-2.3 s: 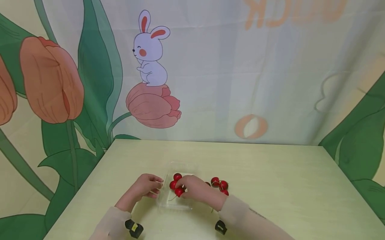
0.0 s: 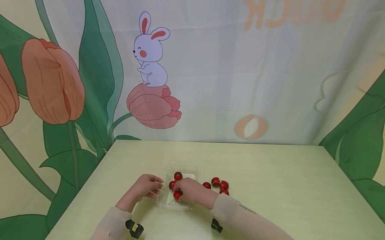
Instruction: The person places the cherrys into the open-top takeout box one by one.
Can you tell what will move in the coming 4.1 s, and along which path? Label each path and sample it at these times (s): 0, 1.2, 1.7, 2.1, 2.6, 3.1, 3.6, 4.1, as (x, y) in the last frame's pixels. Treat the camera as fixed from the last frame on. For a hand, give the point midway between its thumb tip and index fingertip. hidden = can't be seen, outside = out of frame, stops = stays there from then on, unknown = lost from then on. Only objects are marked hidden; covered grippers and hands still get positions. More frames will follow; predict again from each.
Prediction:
right hand: (179, 190) (183, 181) (195, 181) (207, 181) (217, 184) (221, 188) stops

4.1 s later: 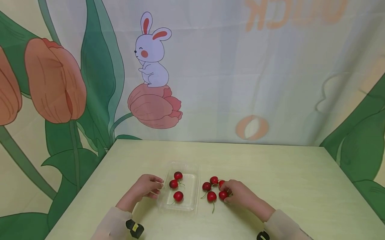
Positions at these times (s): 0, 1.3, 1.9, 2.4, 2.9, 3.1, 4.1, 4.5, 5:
red cherry: (223, 195) (221, 193) (213, 188) (204, 186) (191, 186) (187, 187) (174, 192) stops
right hand: (221, 191) (219, 190) (211, 185) (204, 184) (191, 183) (187, 184) (175, 188) stops

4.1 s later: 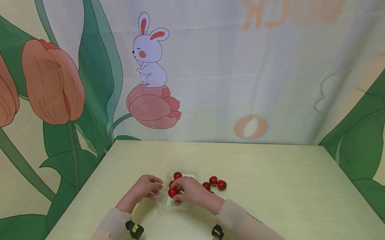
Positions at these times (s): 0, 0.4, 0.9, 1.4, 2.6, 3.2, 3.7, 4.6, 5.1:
right hand: (174, 189) (174, 189) (172, 189) (171, 191) (171, 193) (170, 193) (174, 187) (191, 179) (201, 182)

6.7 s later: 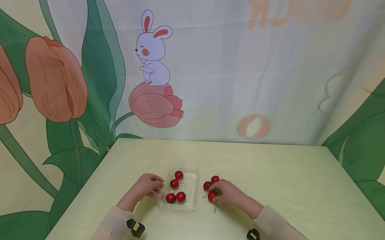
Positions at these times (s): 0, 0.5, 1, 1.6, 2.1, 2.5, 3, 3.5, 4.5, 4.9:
red cherry: (212, 196) (211, 196) (211, 193) (207, 183) (201, 179) (196, 178) (188, 180) (182, 180) stops
right hand: (210, 191) (209, 191) (208, 188) (205, 179) (200, 175) (194, 174) (187, 175) (182, 175) stops

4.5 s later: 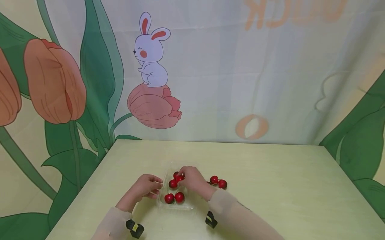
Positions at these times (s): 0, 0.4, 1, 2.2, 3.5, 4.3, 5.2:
right hand: (180, 176) (180, 177) (181, 178) (181, 179) (186, 168) (205, 171) (219, 179)

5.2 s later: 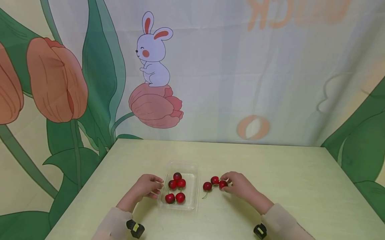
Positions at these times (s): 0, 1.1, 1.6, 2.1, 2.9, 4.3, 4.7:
red cherry: (223, 185) (223, 185) (223, 184) (221, 181) (214, 176) (185, 182) (182, 185)
right hand: (219, 181) (220, 181) (220, 181) (219, 178) (211, 173) (185, 179) (182, 181)

